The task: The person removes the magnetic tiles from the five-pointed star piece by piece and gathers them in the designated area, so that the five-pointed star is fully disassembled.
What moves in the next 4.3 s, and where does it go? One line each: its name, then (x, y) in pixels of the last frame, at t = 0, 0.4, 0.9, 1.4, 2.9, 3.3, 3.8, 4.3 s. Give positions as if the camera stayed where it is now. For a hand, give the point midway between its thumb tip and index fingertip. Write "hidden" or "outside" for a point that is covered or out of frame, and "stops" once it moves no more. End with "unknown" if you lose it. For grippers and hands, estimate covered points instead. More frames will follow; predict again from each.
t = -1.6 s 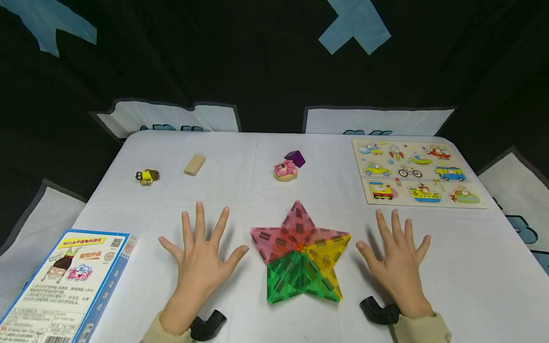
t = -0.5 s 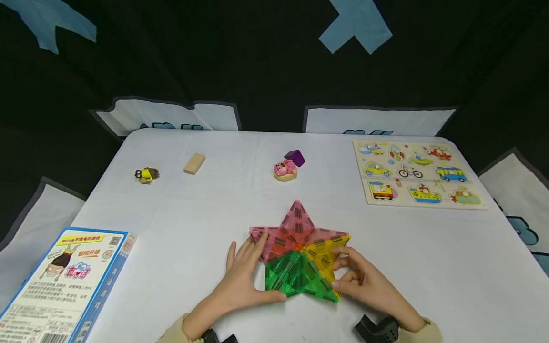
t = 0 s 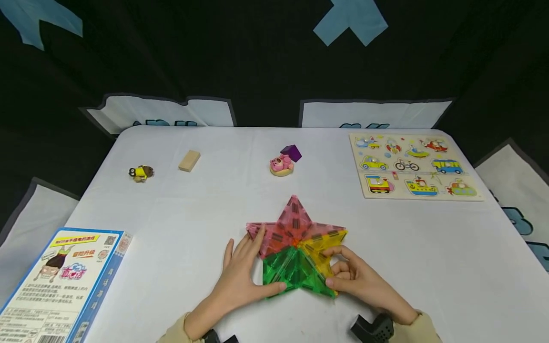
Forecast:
yellow long triangle tile: (320, 264) (322, 262) (428, 222) (431, 215) (442, 227) stops
green triangle tile: (311, 275) (311, 275) (311, 275) (311, 275) (395, 221) (396, 222) stops
right hand: (318, 265) (320, 261) (419, 220) (388, 225) (388, 217) (378, 219) (294, 262) (316, 263)

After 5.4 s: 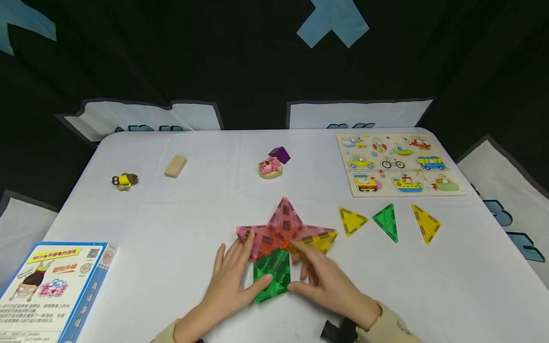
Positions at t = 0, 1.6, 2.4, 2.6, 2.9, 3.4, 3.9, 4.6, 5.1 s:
green triangle tile: (280, 276) (427, 257) (435, 266) stops
green triangle tile: (264, 266) (264, 266) (265, 277) (265, 279) (266, 280) (263, 290) (378, 258) (393, 267) (393, 267)
left hand: (256, 252) (257, 251) (244, 241) (245, 244) stops
right hand: (286, 258) (380, 240) (259, 269) (261, 270) (261, 272) (263, 281) (368, 249) (300, 271) (280, 273)

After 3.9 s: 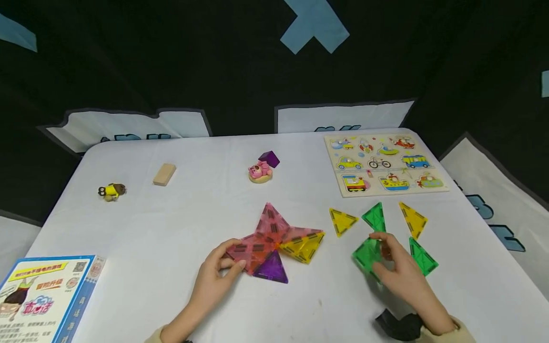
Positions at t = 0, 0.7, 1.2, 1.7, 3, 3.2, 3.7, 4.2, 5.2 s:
green triangle tile: (367, 255) (382, 265) stops
purple triangle tile: (272, 269) (272, 269) (274, 273) (341, 263) (347, 263) stops
pink triangle tile: (251, 255) (251, 256) (252, 257) (252, 256) (250, 259) (251, 261) (247, 268) (231, 240) (222, 226)
pink triangle tile: (250, 239) (250, 239) (250, 241) (251, 239) (246, 242) (247, 244) (243, 249) (243, 249) (241, 254)
yellow long triangle tile: (304, 247) (304, 246) (305, 246) (304, 248) (290, 250) (290, 251) (288, 258) stops
left hand: (238, 251) (238, 251) (239, 252) (238, 251) (240, 258) (240, 260) (237, 261) (217, 237) (235, 255)
right hand: (359, 247) (293, 273) (273, 276) (336, 270) (266, 246) (266, 246) (264, 253) stops

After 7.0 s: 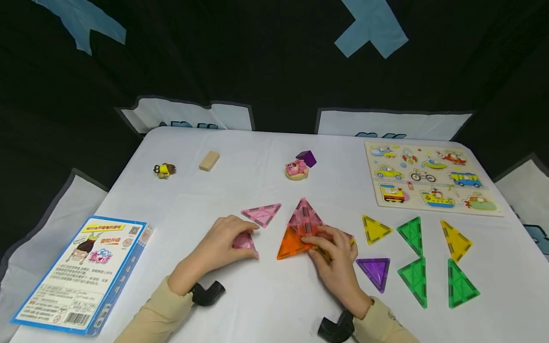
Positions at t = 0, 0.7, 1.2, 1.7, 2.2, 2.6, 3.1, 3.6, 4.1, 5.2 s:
orange triangle tile: (290, 246) (293, 240) (269, 219) (221, 215) stops
pink triangle tile: (298, 217) (302, 215) (305, 216) (304, 216) (303, 218) (304, 222) (300, 223) (300, 230) (213, 225) (194, 249)
pink triangle tile: (312, 214) (314, 214) (317, 214) (317, 213) (314, 216) (317, 220) (313, 225) (313, 227) (306, 226) (312, 230)
orange triangle tile: hidden hidden (304, 232) (304, 233) (304, 235) (307, 237) (306, 238) stops
left hand: (252, 241) (287, 242) (255, 228) (212, 215) (286, 210) (300, 222) (298, 223) (295, 230) (217, 223) (301, 226)
right hand: (299, 245) (302, 241) (304, 239) (304, 238) (306, 236) stops

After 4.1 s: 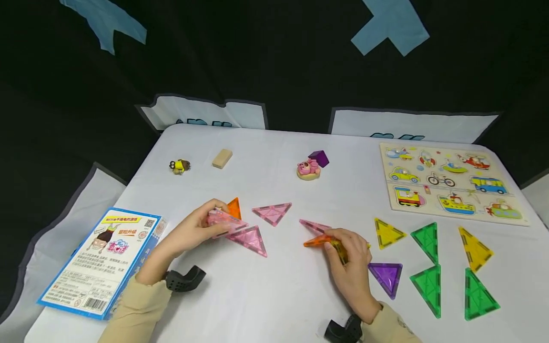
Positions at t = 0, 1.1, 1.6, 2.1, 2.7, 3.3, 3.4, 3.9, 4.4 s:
pink triangle tile: (224, 222) (205, 245) stops
pink triangle tile: (316, 227) (321, 230) (323, 212) stops
orange triangle tile: (317, 241) (313, 250) (321, 252) (323, 248) (322, 248) (305, 252) (303, 253) (297, 251) (297, 251)
yellow long triangle tile: (340, 251) (339, 250) (338, 249) (336, 252) (332, 258) stops
left hand: (227, 220) (310, 227) (318, 223) (305, 213) (307, 240) (288, 252) (287, 255) (309, 258) (310, 254)
right hand: (318, 237) (319, 238) (319, 238) (317, 240) (311, 249) (308, 250) (308, 249) (311, 250) (315, 253)

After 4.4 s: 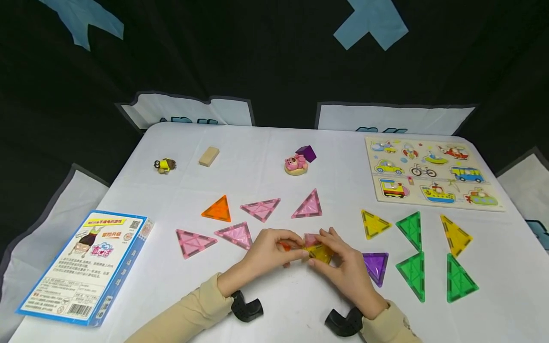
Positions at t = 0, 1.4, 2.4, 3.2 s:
yellow long triangle tile: (318, 253) (223, 286) (213, 279) (213, 279)
small yellow triangle tile: hidden (323, 250) (311, 256) hidden
left hand: (300, 248) (232, 258) (298, 252) unknown

